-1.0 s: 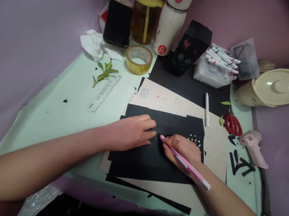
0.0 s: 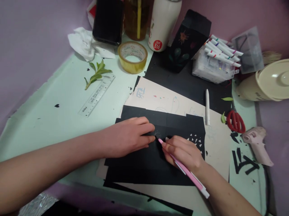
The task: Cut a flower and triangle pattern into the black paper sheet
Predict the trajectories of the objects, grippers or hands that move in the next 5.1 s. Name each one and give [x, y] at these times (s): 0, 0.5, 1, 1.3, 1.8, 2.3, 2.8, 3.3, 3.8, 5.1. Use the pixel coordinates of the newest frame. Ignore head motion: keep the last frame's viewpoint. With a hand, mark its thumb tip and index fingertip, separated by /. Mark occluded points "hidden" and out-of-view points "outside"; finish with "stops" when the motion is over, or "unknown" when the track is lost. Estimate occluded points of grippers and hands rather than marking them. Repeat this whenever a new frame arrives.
pink craft knife: [183, 167] [185, 166] [187, 165] [189, 162] [193, 152] [193, 152] [195, 152] [194, 149] [191, 132] [194, 136]
right hand: [165, 147]/[164, 154] [167, 149]/[166, 155] [169, 150]/[168, 155] [170, 150]/[166, 153] [169, 145]/[165, 141] [168, 142]/[166, 144] [169, 144]/[167, 145] [172, 144]/[168, 143] [170, 138]/[173, 136] [168, 138]/[174, 139]

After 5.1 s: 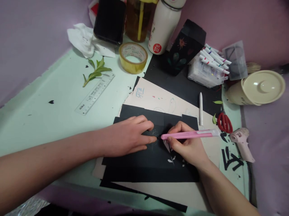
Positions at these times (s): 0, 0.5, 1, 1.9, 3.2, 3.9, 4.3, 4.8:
pink craft knife: [190, 135] [189, 141] [187, 142] [189, 152] [189, 137] [189, 135] stops
left hand: [147, 146]/[156, 141] [146, 146]/[155, 141] [146, 147]/[150, 141] [146, 147]/[150, 141] [147, 154]/[158, 141] stops
right hand: [166, 137]/[172, 138] [165, 137]/[172, 141] [164, 136]/[170, 144] [164, 141]/[171, 147] [166, 139]/[172, 140] stops

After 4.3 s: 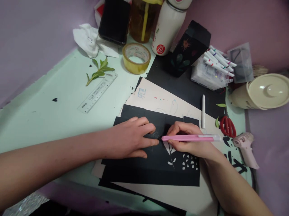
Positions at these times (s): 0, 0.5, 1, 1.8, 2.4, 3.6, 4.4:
pink craft knife: [191, 138] [191, 137] [191, 137] [192, 135] [203, 140] [186, 144] [183, 141]
black paper sheet with cut-outs: [152, 149] [152, 149] [152, 149] [152, 149] [152, 149] [147, 145] [147, 147]
left hand: [147, 156]/[158, 143] [146, 155]/[158, 143] [146, 155]/[158, 143] [147, 155]/[159, 143] [145, 153]/[157, 143] [142, 131]/[146, 131] [142, 132]/[151, 128]
right hand: [167, 139]/[172, 141] [168, 139]/[172, 140] [167, 139]/[172, 140] [169, 139]/[174, 140] [177, 137]/[178, 133] [167, 132]/[165, 129] [162, 130]/[162, 131]

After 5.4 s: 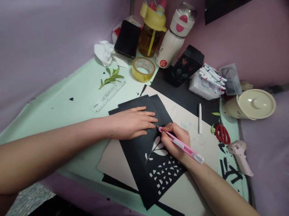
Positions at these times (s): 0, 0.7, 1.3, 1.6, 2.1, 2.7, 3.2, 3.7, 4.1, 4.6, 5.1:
pink craft knife: [180, 144] [181, 146] [181, 149] [182, 149] [184, 148] [184, 148] [187, 146] [187, 145] [184, 147] stops
right hand: [163, 132]/[164, 134] [163, 134]/[164, 137] [163, 135]/[165, 141] [164, 136]/[166, 141] [166, 136]/[166, 139] [166, 138]/[166, 138] [169, 137]/[169, 137] [168, 138]/[166, 136] [167, 140]/[164, 139] stops

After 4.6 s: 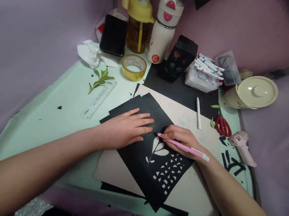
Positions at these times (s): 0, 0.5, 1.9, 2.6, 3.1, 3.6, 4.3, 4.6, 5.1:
pink craft knife: [182, 146] [182, 145] [184, 136] [184, 136] [184, 137] stops
right hand: [165, 141]/[160, 141] [165, 141]/[160, 141] [166, 136]/[160, 135] [166, 136]/[160, 135] [166, 136]/[160, 135] [165, 137]/[159, 134] [166, 136]/[161, 135] [166, 136]/[160, 135] [166, 131]/[161, 123]

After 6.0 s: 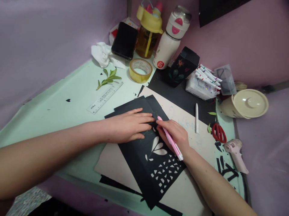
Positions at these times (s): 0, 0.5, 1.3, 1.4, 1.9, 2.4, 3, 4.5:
pink craft knife: [170, 138] [180, 130] [168, 137] [167, 138] [165, 140] [172, 138] [181, 134] [166, 152]
left hand: [143, 136]/[150, 131] [149, 133]/[151, 128] [154, 130]/[155, 124] [153, 130]/[154, 124] [153, 130]/[154, 125] [155, 131]/[155, 126] [154, 127]/[152, 129] [153, 124]/[152, 127]
right hand: [160, 129]/[155, 124] [168, 123]/[164, 116] [159, 130]/[155, 123] [159, 129]/[155, 123] [158, 131]/[154, 126] [162, 130]/[161, 121] [171, 130]/[170, 127] [164, 148]/[158, 143]

